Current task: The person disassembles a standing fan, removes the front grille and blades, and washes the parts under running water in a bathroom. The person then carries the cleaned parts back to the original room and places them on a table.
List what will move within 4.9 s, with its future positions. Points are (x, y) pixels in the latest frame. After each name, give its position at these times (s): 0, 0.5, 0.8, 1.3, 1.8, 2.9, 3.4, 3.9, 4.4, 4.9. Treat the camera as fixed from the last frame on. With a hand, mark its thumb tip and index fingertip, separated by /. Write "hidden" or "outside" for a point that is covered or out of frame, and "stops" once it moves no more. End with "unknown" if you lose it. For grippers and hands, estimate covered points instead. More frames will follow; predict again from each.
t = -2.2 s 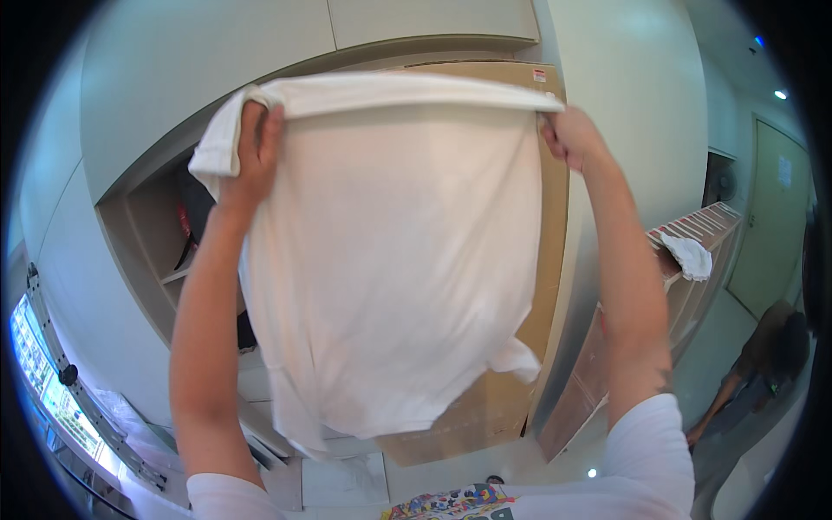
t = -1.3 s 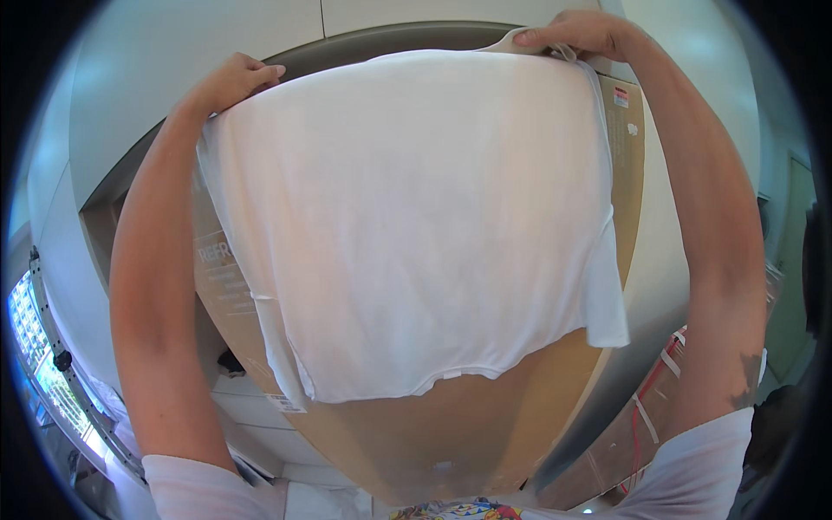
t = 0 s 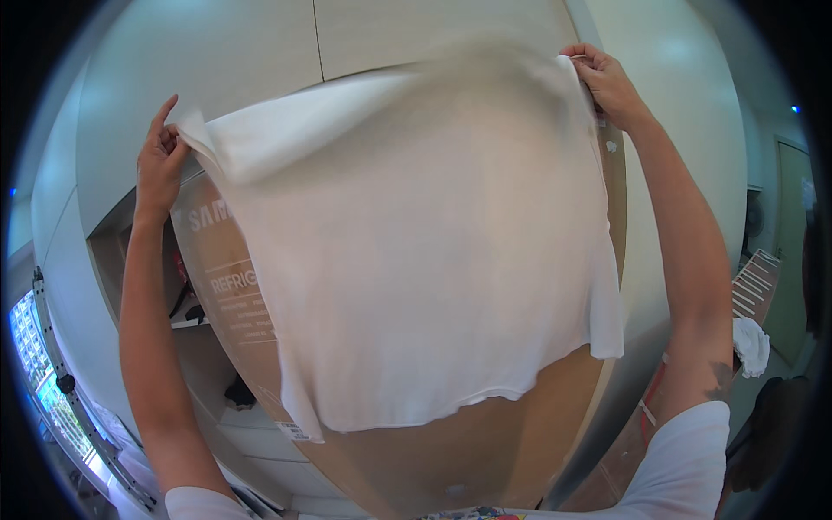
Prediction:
white T-shirt: (419, 240) (427, 247) (434, 231) (435, 218) (428, 227) (433, 238) (579, 306) stops
left hand: (186, 124)/(178, 95) (224, 140)/(228, 121) (200, 165)/(207, 145) (210, 113)/(216, 107) (236, 115)/(244, 114) (241, 126)/(225, 130) (340, 375)/(349, 355) outside outside outside
right hand: (567, 58)/(560, 53) (563, 51)/(552, 55) (586, 53)/(575, 56) (574, 30)/(564, 33) (535, 64)/(536, 68) (546, 86)/(563, 86) (572, 303)/(578, 305) outside unknown

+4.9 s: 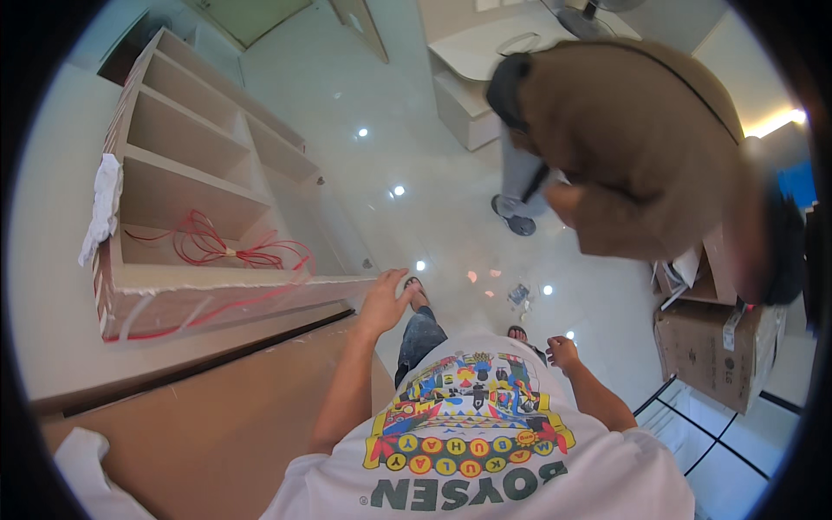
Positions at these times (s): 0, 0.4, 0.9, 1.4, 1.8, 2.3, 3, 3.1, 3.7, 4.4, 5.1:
dark grey electric fan: (585, 13) (585, 13) (585, 13) (585, 13) (605, 0) (597, 9) outside outside (745, 57) (749, 90) (753, 95)
round wire front fan grille: outside outside outside outside outside outside outside outside hidden (763, 100) (765, 119)
left hand: (415, 287)/(405, 269) (382, 195)/(377, 185) (407, 129)/(400, 126) outside/(532, 1) outside outside unknown
right hand: (547, 341)/(546, 343) (497, 278)/(501, 276) (483, 159)/(486, 160) (530, 69)/(535, 77) (590, 8)/(593, 12) (640, 49)/(642, 57) (643, 51)/(644, 60) (645, 51)/(646, 61) (689, 105)/(687, 114) (716, 111)/(715, 122) (747, 118)/(743, 133)

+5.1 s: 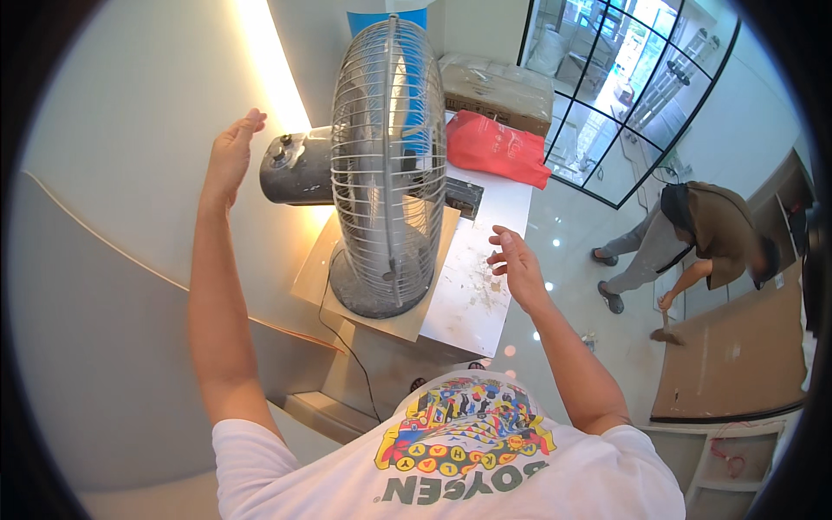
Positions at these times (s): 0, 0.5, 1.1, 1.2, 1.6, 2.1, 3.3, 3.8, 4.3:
dark grey electric fan: (370, 188) (370, 188) (373, 201) (379, 197) (378, 191) (361, 192) (359, 197) (359, 197) (341, 194)
round wire front fan grille: (416, 162) (416, 162) (405, 158) (411, 158) (406, 155) (387, 153) (393, 170) (393, 170) (342, 175)
left hand: (253, 106)/(263, 114) (226, 164)/(255, 146) (234, 173)/(257, 145) (238, 169)/(258, 143) (244, 173)/(255, 148) (238, 182)/(252, 156) (238, 227)/(252, 205) (359, 333)/(343, 324) (362, 240)/(327, 234)
right hand: (506, 234)/(493, 230) (478, 196)/(466, 181) (465, 163)/(451, 144) (453, 162)/(435, 140) (431, 158)/(427, 131) (407, 157)/(411, 123) (525, 247)/(522, 229) (557, 416)/(567, 407) (605, 376)/(612, 374)

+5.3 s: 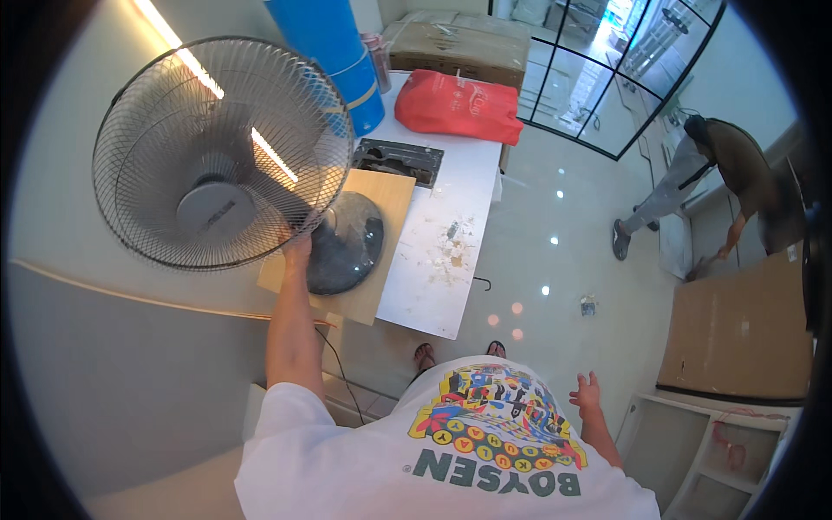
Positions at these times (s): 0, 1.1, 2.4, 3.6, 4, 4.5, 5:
dark grey electric fan: (254, 175) (257, 186) (262, 191) (262, 191) (258, 186) (261, 183) (252, 176)
round wire front fan grille: (218, 179) (233, 184) (241, 177) (241, 177) (272, 152) (280, 136) (264, 125)
left hand: (309, 218)/(295, 213) (309, 215)/(283, 221) (378, 315)/(363, 301) (157, 212)/(165, 202) (191, 145)/(193, 142) (189, 149)/(189, 146) (186, 160)/(183, 167)
right hand: (580, 376)/(592, 372) (563, 386)/(573, 385) (552, 338)/(551, 334) (422, 197)/(422, 179) (416, 199)/(419, 183) (438, 216)/(444, 205) (436, 230)/(439, 220)

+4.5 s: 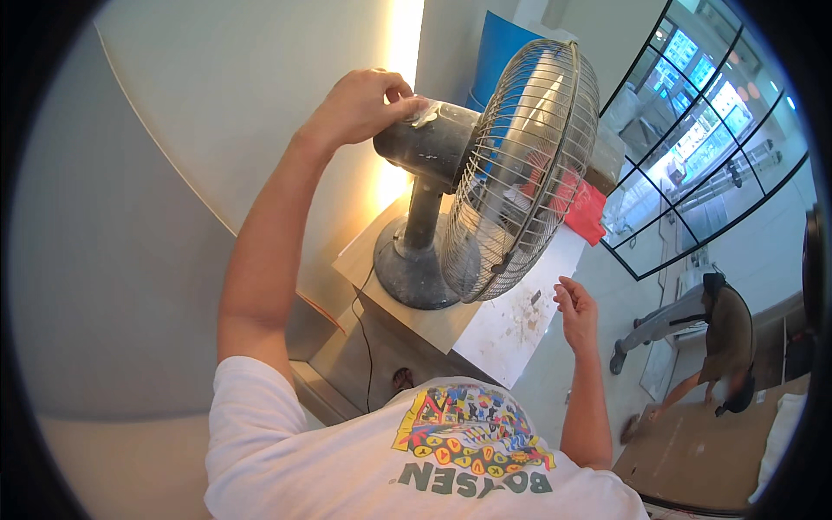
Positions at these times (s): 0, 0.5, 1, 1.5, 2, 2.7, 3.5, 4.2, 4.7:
dark grey electric fan: (462, 188) (464, 178) (463, 178) (481, 177) (487, 181) (520, 213) (475, 180) (445, 174) (426, 192)
round wire front fan grille: (556, 182) (565, 169) (571, 167) (577, 169) (574, 169) (581, 185) (561, 157) (517, 140) (478, 150)
left hand: (416, 104)/(403, 98) (414, 113)/(397, 115) (417, 114)/(392, 118) (440, 128)/(428, 114) (437, 147)/(430, 134) (486, 274)/(473, 254) (489, 267)/(486, 256) (478, 273)/(473, 263) (456, 277)/(460, 274)
right hand: (558, 290)/(559, 281) (545, 298)/(545, 290) (529, 280)/(530, 273) (596, 251)/(601, 228) (570, 234)/(587, 216) (594, 249)/(596, 224) (539, 2)/(512, 5) (440, 25)/(417, 41) (416, 59)/(404, 76)

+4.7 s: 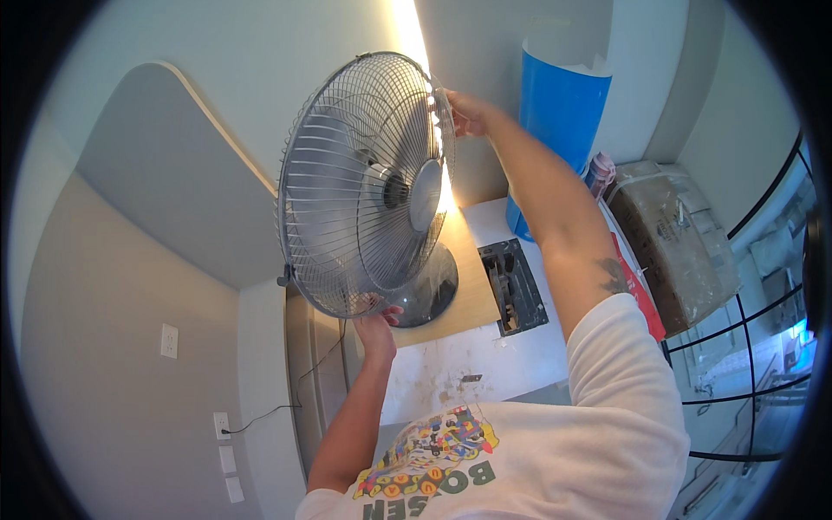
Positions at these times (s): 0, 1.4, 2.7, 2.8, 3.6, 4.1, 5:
dark grey electric fan: (377, 214) (373, 210) (370, 213) (370, 213) (370, 213) (370, 213) (360, 213)
round wire front fan grille: (397, 190) (389, 188) (405, 160) (425, 169) (504, 340) (483, 351) (505, 343)
left hand: (367, 295)/(378, 297) (349, 302)/(355, 291) (280, 299)/(275, 285) (296, 305)/(292, 293) (378, 337)/(387, 332) (322, 310)/(329, 301) (371, 217)/(374, 172)
right hand: (434, 91)/(425, 106) (456, 121)/(448, 140) (475, 171)/(457, 181) (486, 172)/(469, 183) (524, 362)/(542, 373) (464, 416)/(478, 395) (384, 180)/(398, 207)

